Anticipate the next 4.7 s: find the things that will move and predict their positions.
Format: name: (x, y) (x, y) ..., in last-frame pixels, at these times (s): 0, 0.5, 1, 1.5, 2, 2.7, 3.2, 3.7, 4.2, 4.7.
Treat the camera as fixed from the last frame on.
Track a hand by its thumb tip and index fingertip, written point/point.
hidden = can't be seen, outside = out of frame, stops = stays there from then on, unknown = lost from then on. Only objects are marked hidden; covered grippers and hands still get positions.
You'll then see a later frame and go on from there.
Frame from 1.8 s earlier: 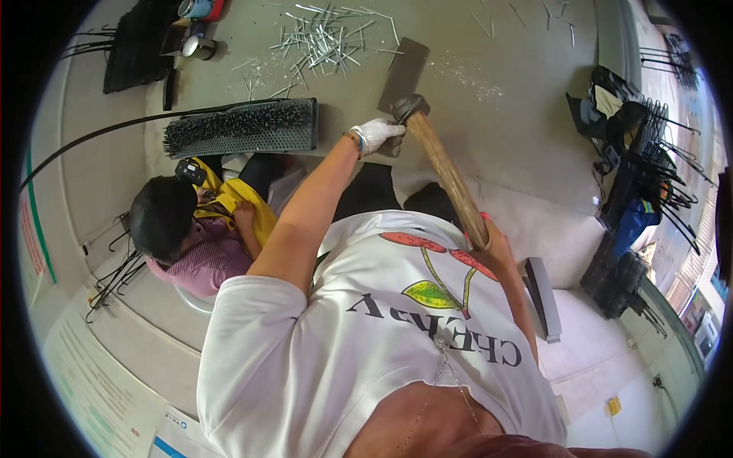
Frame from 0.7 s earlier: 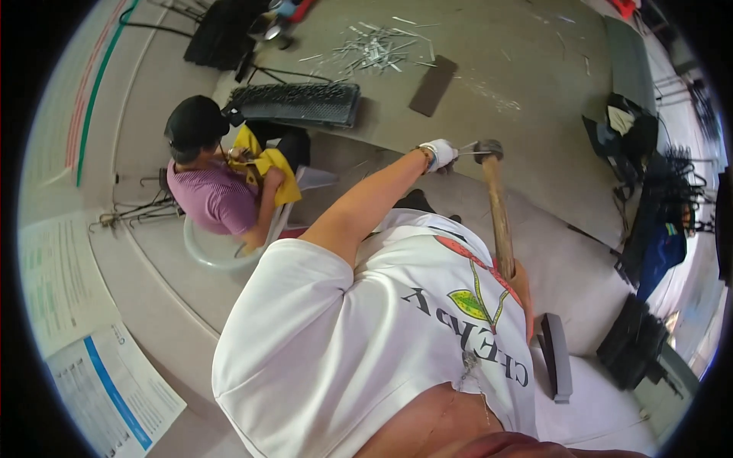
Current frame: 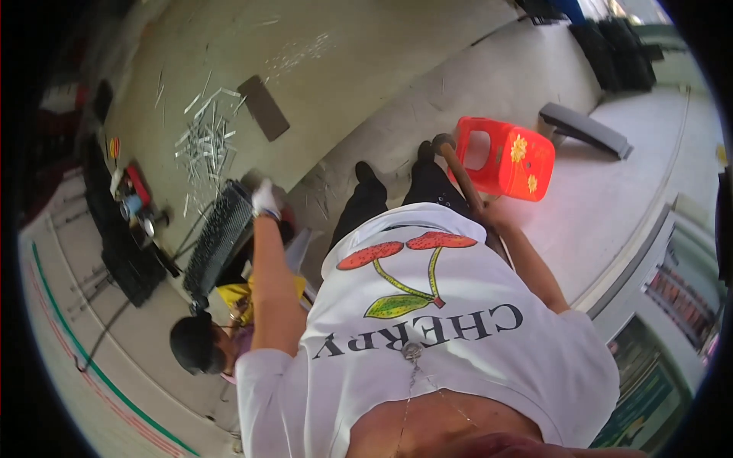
long wooden-handled magnet pickup tool: (465, 183) (478, 123) (487, 115) (487, 61) (471, 75) (430, 61) (426, 63) (414, 54) (455, 83) (465, 104)
left hand: (261, 186)/(264, 185) (324, 258)/(319, 255) (326, 265)/(327, 262) (341, 256)/(334, 256) (444, 47)/(443, 23) (442, 49)/(445, 25) stops
right hand: (469, 216)/(474, 208) (468, 135)/(466, 138) (474, 111)/(468, 115) (476, 62)/(476, 66) (458, 85)/(458, 90) (422, 75)/(421, 80) (419, 81)/(418, 83) (409, 68)/(404, 73) (453, 96)/(443, 95) (463, 123)/(452, 121)

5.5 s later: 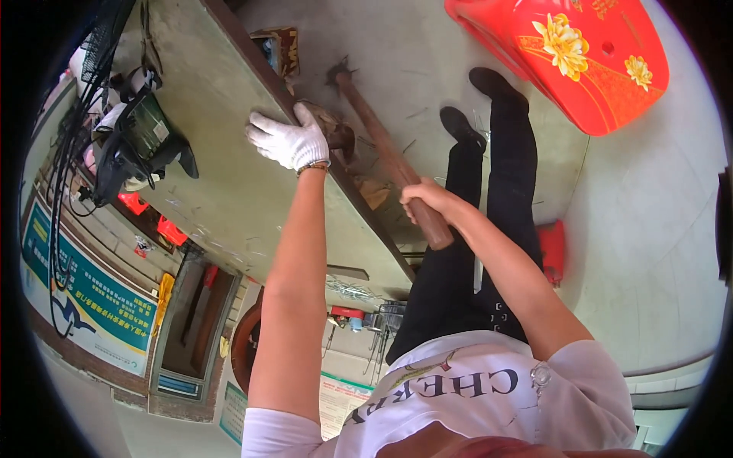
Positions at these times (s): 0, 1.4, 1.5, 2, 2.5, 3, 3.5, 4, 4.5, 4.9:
long wooden-handled magnet pickup tool: (386, 151) (454, 190) (443, 206) (432, 219) (460, 251) (507, 253) (527, 240) (505, 207) (518, 224) (507, 235)
bunch of thin metal strips: (338, 73) (382, 158) (396, 179) (433, 235) (454, 268) (509, 268) (530, 258) (485, 219) (498, 233) (491, 248)
left hand: (297, 106)/(252, 115) (307, 167)/(283, 151) (367, 237)/(361, 225) (542, 279)/(542, 272) (607, 233)/(608, 221) (605, 239)/(605, 226) (613, 241)/(613, 229) (592, 252)/(592, 240) (588, 257)/(589, 245) (581, 262)/(583, 251)
right hand: (406, 200)/(405, 195) (469, 221)/(471, 204) (448, 224)/(451, 208) (449, 231)/(439, 211) (472, 252)/(457, 243) (511, 252)/(499, 248) (532, 241)/(518, 233) (533, 216)/(502, 198) (532, 230)/(536, 220) (522, 242)/(520, 228)

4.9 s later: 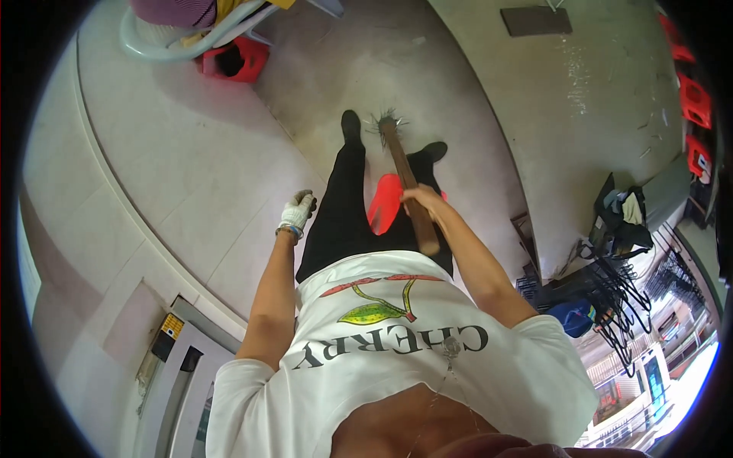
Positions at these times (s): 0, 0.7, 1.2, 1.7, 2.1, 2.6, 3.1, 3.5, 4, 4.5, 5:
long wooden-handled magnet pickup tool: (407, 181) (458, 173) (586, 128) (583, 49) (590, 76) (592, 64) (570, 86) (561, 92) (544, 83) (564, 98) (545, 109)
bunch of thin metal strips: (386, 123) (458, 13) outside outside outside outside outside hidden hidden hidden hidden
left hand: (311, 193)/(312, 190) (459, 54)/(466, 67) (607, 8)/(603, 22) outside outside outside outside outside outside outside outside
right hand: (403, 199)/(404, 195) (431, 342)/(451, 298) (551, 196)/(562, 179) (578, 133)/(585, 127) (601, 144)/(609, 128) (605, 124)/(611, 111) (568, 145)/(583, 139) (570, 153)/(585, 139) (549, 153)/(562, 143) (567, 141)/(574, 132) (548, 145)/(558, 137)

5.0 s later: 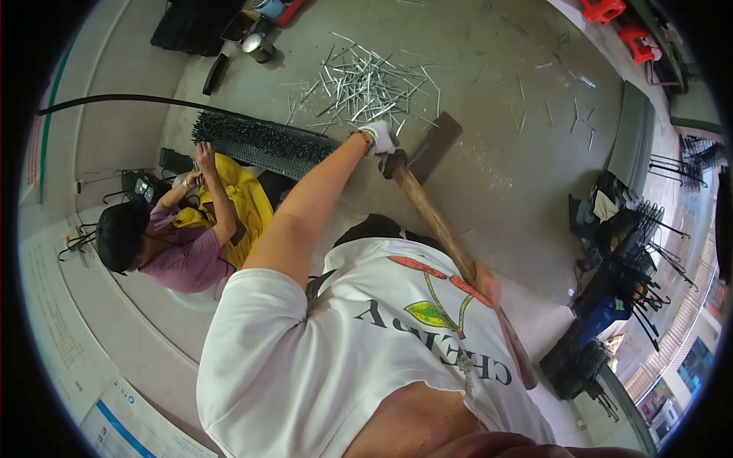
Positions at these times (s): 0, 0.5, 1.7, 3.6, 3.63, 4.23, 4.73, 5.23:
long wooden-handled magnet pickup tool: (456, 252) (457, 251) (459, 257) (475, 281) (476, 284) (496, 298) (495, 303) (489, 295)
single thin metal strip: hidden (464, 235) (464, 235) (464, 235) (464, 235) (464, 235) (459, 230) (409, 148)
left hand: (391, 150)/(393, 144) (415, 143)/(402, 134) (417, 163)/(420, 154) (457, 227)/(454, 227) (456, 228)/(453, 227) (441, 217)/(430, 207) (446, 235)/(443, 233) (412, 153)/(393, 147)
right hand: (467, 279)/(474, 263) (470, 278)/(477, 263) (467, 282)/(475, 267) (475, 342)/(473, 330) (476, 344)/(474, 332) (488, 361)/(485, 345) (489, 369)/(479, 355) (493, 352)/(486, 340)

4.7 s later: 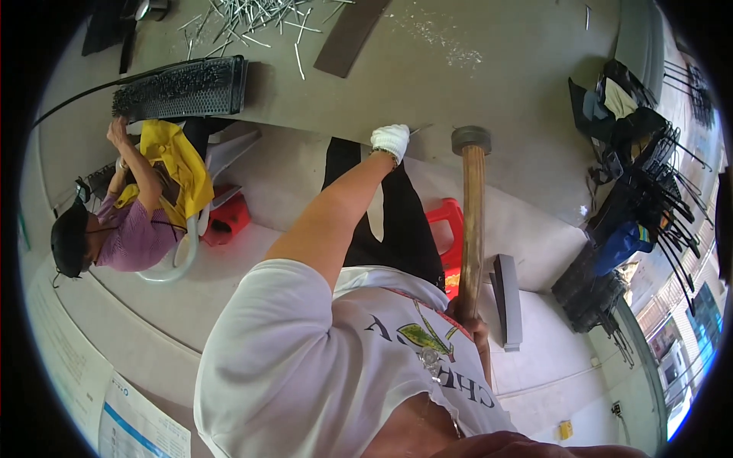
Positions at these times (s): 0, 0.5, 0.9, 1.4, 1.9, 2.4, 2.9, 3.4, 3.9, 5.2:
long wooden-handled magnet pickup tool: (473, 229) (460, 217) (392, 228) (363, 209) (317, 172) (273, 174) (254, 193) (236, 165) (263, 185) (289, 84)
single thin metal strip: (417, 129) (297, 25) hidden hidden hidden hidden hidden hidden hidden hidden
left hand: (403, 139)/(400, 138) (308, 35)/(289, 38) (308, 254)/(303, 251) (349, 318)/(351, 314) (394, 308)/(396, 304) (360, 278)/(360, 274) (350, 234)/(349, 230) (352, 224)/(352, 220) (351, 228)/(351, 223) (347, 229)/(349, 225)
right hand: (467, 328)/(453, 306) (473, 303)/(464, 284) (426, 278)/(426, 264) (345, 214)/(351, 208) (317, 181)/(323, 173) (276, 179)/(279, 173) (253, 196)/(257, 192) (237, 171)/(239, 169) (267, 190)/(270, 182) (273, 89)/(281, 86)

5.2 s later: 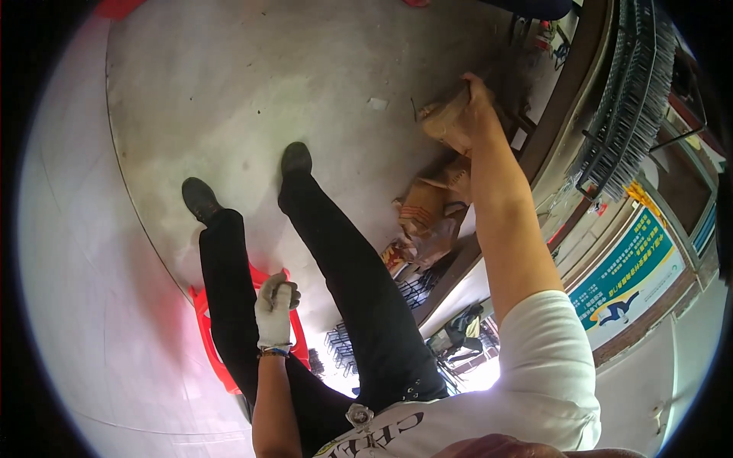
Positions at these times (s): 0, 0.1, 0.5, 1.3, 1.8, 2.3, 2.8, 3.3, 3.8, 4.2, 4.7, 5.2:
long wooden-handled magnet pickup tool: (467, 101) (469, 94) (432, 137) (396, 275) (395, 367) (474, 392) (517, 372) (530, 341) (545, 339) (533, 320) (541, 339) (502, 358)
small bunch of thin metal strips: hidden hidden hidden (409, 190) (406, 259) (583, 320) (616, 318) (589, 208) (597, 176) hidden hidden hidden
left hand: (285, 287)/(284, 277) (290, 285)/(290, 275) (291, 292)/(291, 283) (255, 325)/(256, 315) (239, 358)/(230, 340) (537, 339)/(498, 287) (631, 273)/(607, 253) (598, 217)/(585, 201) (603, 189)/(590, 160) (579, 226)/(564, 223) (562, 236)/(552, 228) (525, 226)/(517, 223)
right hand: (464, 71)/(457, 77) (468, 65)/(468, 72) (427, 127)/(433, 124) (393, 274)/(387, 275) (393, 404)/(386, 391) outside/(438, 435) (463, 440)/(478, 417) (486, 427)/(496, 403) (514, 424)/(507, 403) (494, 423)/(481, 404) (504, 432)/(502, 411) (438, 450)/(465, 430)

